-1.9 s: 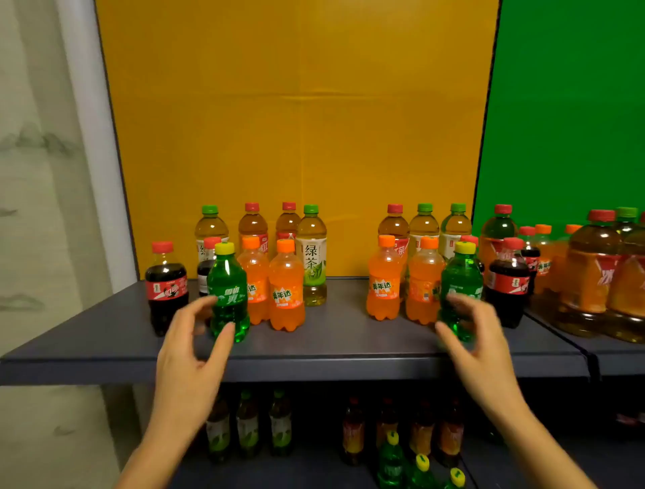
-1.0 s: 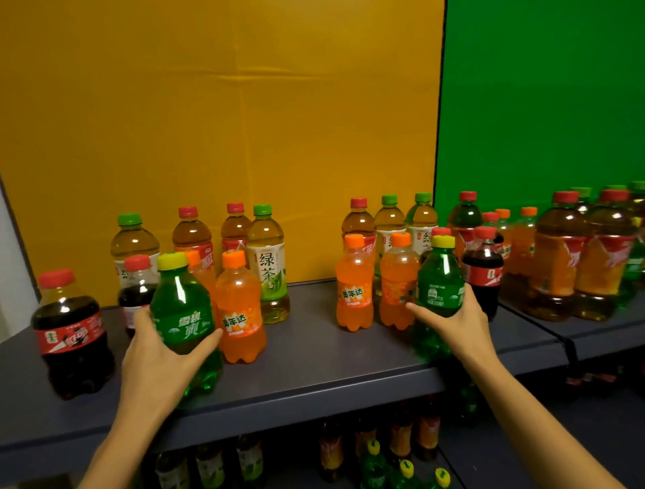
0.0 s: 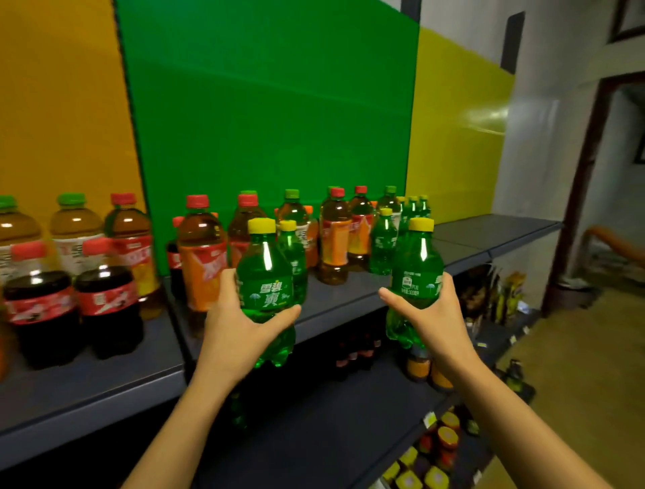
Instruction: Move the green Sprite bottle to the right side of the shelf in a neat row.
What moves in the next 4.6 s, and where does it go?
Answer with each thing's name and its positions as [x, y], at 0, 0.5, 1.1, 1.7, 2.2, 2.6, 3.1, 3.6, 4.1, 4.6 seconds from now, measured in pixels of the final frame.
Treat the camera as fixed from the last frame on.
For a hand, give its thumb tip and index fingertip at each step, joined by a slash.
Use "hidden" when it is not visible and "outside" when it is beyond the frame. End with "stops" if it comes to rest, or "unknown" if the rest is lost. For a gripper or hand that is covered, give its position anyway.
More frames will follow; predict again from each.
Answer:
small green Sprite bottle: [265, 292] [404, 245] [443, 227] [413, 225] [402, 224] stops
small green Sprite bottle: [415, 282] [461, 242] [473, 224] [426, 220] [410, 222] stops
left hand: [299, 310]/[262, 268] [425, 258]/[400, 233] [459, 235]/[439, 214] [426, 234]/[406, 219] [415, 236]/[394, 228] [409, 236]/[389, 225] [417, 236]/[417, 236] [374, 263]/[371, 257] [313, 274]/[275, 257] [318, 275]/[288, 265]
right hand: [381, 290]/[415, 265] [438, 247]/[462, 233] [463, 227]/[475, 214] [422, 223]/[421, 214] [409, 236]/[411, 220] [408, 235]/[410, 220] [427, 224]/[431, 213] [406, 249]/[401, 224] [379, 255]/[388, 226] [376, 260]/[377, 238]

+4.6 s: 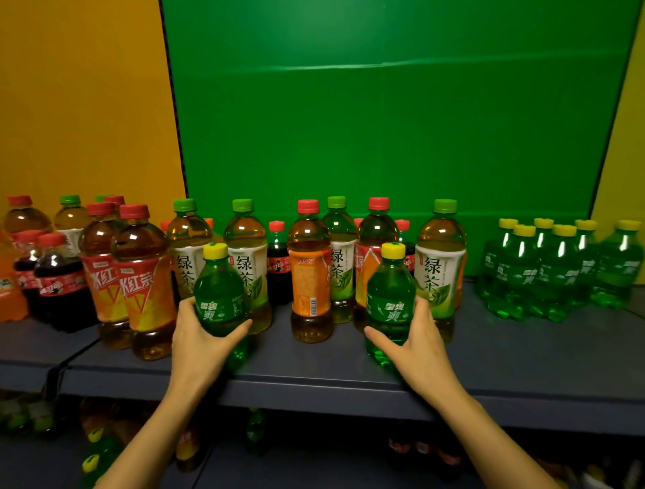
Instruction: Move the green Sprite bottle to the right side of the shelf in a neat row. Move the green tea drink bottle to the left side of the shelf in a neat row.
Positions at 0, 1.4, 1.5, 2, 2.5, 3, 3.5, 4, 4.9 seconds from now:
small green Sprite bottle: [221, 305] [640, 281] [635, 283] [618, 283] [620, 279] [614, 277] [609, 276] stops
small green Sprite bottle: [390, 302] outside outside outside outside [643, 277] outside stops
left hand: [250, 321]/[210, 296] outside/[606, 267] outside/[602, 270] outside/[590, 278] [641, 304]/[589, 284] [635, 301]/[585, 285] [564, 296]/[548, 284] [396, 301]/[377, 283] [326, 287]/[282, 263]
right hand: [363, 329]/[396, 290] outside outside outside [644, 305]/outside [640, 303]/outside [634, 291]/[642, 277] [459, 294]/[467, 257] [418, 290]/[447, 256]

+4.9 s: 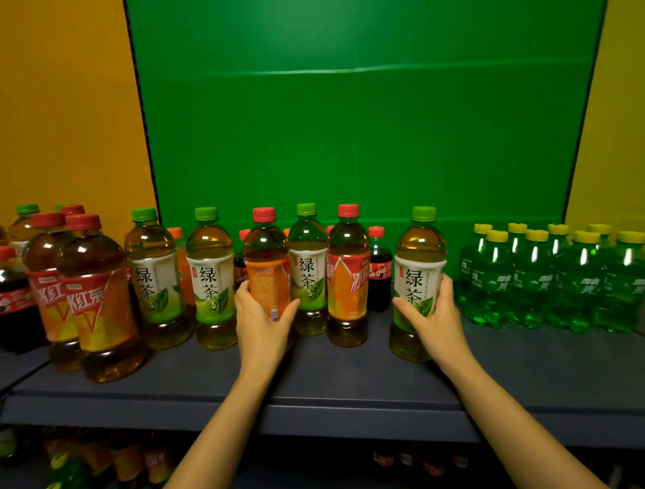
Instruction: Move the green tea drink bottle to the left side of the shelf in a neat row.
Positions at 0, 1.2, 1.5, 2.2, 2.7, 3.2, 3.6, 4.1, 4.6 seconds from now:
green tea bottle with green cap: [418, 284] [422, 285] [427, 285] [434, 288] [165, 339] outside outside outside outside
green tea bottle with green cap: [308, 269] [316, 271] [335, 277] [259, 341] outside outside outside outside outside
left hand: [297, 299]/[251, 274] [335, 271]/[301, 264] [358, 278]/[321, 271] [275, 325]/[249, 302] outside outside outside outside outside
right hand: [392, 300]/[421, 264] [396, 300]/[424, 269] [401, 299]/[434, 268] [402, 294]/[429, 261] [107, 357]/[162, 296] outside outside outside outside

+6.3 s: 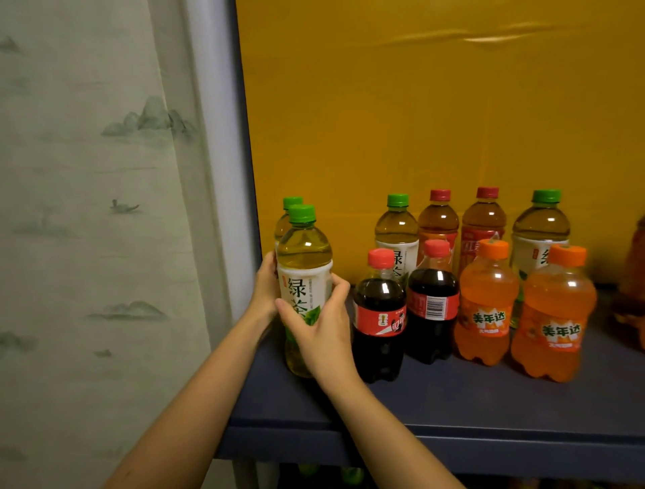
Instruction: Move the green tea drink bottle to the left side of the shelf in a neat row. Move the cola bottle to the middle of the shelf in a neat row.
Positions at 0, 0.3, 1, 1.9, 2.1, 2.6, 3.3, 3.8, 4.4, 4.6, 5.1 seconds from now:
small cola bottle with red label: [380, 316] [380, 316] [380, 316] [371, 318] [374, 321] [537, 319] outside outside outside outside outside
small cola bottle with red label: [433, 301] [433, 301] [432, 302] [422, 314] [426, 317] [634, 337] outside outside outside outside outside
right hand: [273, 303]/[314, 275] [274, 322]/[327, 267] [428, 300]/[454, 248] [400, 347]/[421, 303] [407, 352]/[424, 304] [633, 374]/[642, 313] outside outside outside outside outside

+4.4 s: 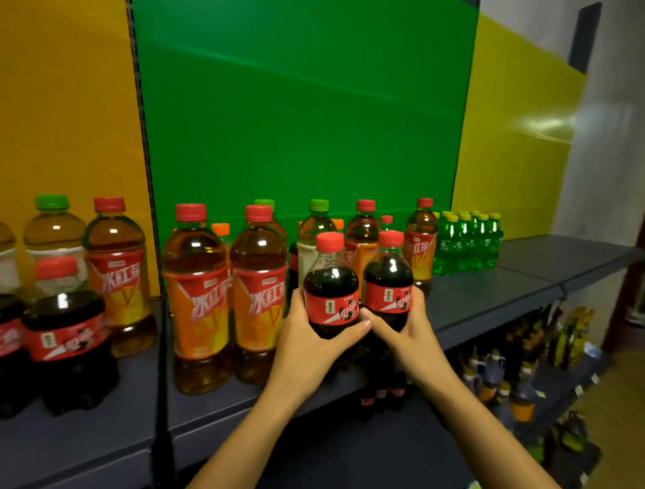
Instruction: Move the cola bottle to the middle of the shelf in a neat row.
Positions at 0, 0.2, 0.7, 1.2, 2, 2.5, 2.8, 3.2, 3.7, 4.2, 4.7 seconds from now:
small cola bottle with red label: [387, 295] [382, 289] [358, 292] [358, 289] [358, 291] [358, 291] [358, 291] [358, 291] [358, 291] hidden hidden
green tea bottle with green cap: hidden [287, 263] [287, 263] [287, 263] [287, 263] [288, 266] [287, 266] [276, 193] [290, 69] outside hidden
green tea bottle with green cap: [314, 247] [314, 247] [314, 247] [314, 247] [314, 247] [318, 241] [320, 241] [329, 202] [380, 96] [247, 156] hidden
left hand: [370, 325]/[334, 278] [372, 312]/[324, 283] [350, 309]/[305, 277] [352, 307]/[306, 270] [290, 204]/[258, 199] [285, 245]/[264, 230] [285, 244]/[261, 235] [276, 166]/[264, 158] outside outside unknown
right hand: [364, 312]/[385, 274] [367, 304]/[384, 266] [351, 308]/[369, 273] [357, 298]/[374, 265] [301, 223]/[316, 190] [302, 242]/[321, 198] [299, 239]/[316, 211] [301, 177]/[323, 160] [349, 31]/[367, 22] [183, 35]/[200, 23] unknown

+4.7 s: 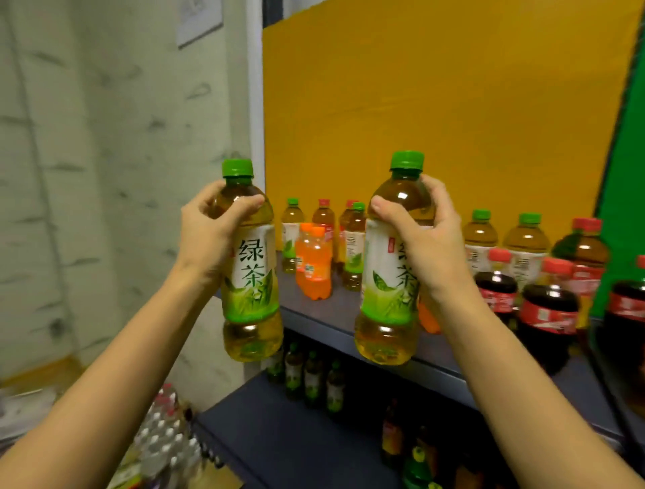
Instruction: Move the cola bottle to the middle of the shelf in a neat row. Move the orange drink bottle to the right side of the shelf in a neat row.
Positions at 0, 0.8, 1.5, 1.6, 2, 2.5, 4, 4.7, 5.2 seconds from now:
green tea bottle with green cap: [247, 262] [180, 236] [202, 230] [205, 229] [215, 229] [195, 221] hidden hidden hidden
green tea bottle with green cap: [395, 260] [271, 249] [288, 249] [289, 249] [299, 251] [307, 248] [307, 248] hidden hidden
small orange soda bottle: [304, 259] [304, 259] [304, 259] [304, 259] [304, 259] [304, 259] [342, 274] outside hidden
small orange soda bottle: [317, 264] [317, 264] [317, 264] [317, 264] [317, 264] [317, 264] [392, 303] outside hidden
left hand: [263, 194]/[257, 186] [196, 202]/[187, 197] [218, 209]/[211, 202] [221, 209]/[214, 203] [226, 212]/[224, 203] [222, 222]/[221, 214] [360, 284]/[366, 258] outside unknown
right hand: [374, 199]/[398, 175] [239, 214]/[264, 201] [244, 216]/[271, 207] [241, 216]/[269, 206] [242, 217]/[272, 207] [262, 238]/[272, 225] [371, 293]/[406, 293] outside unknown

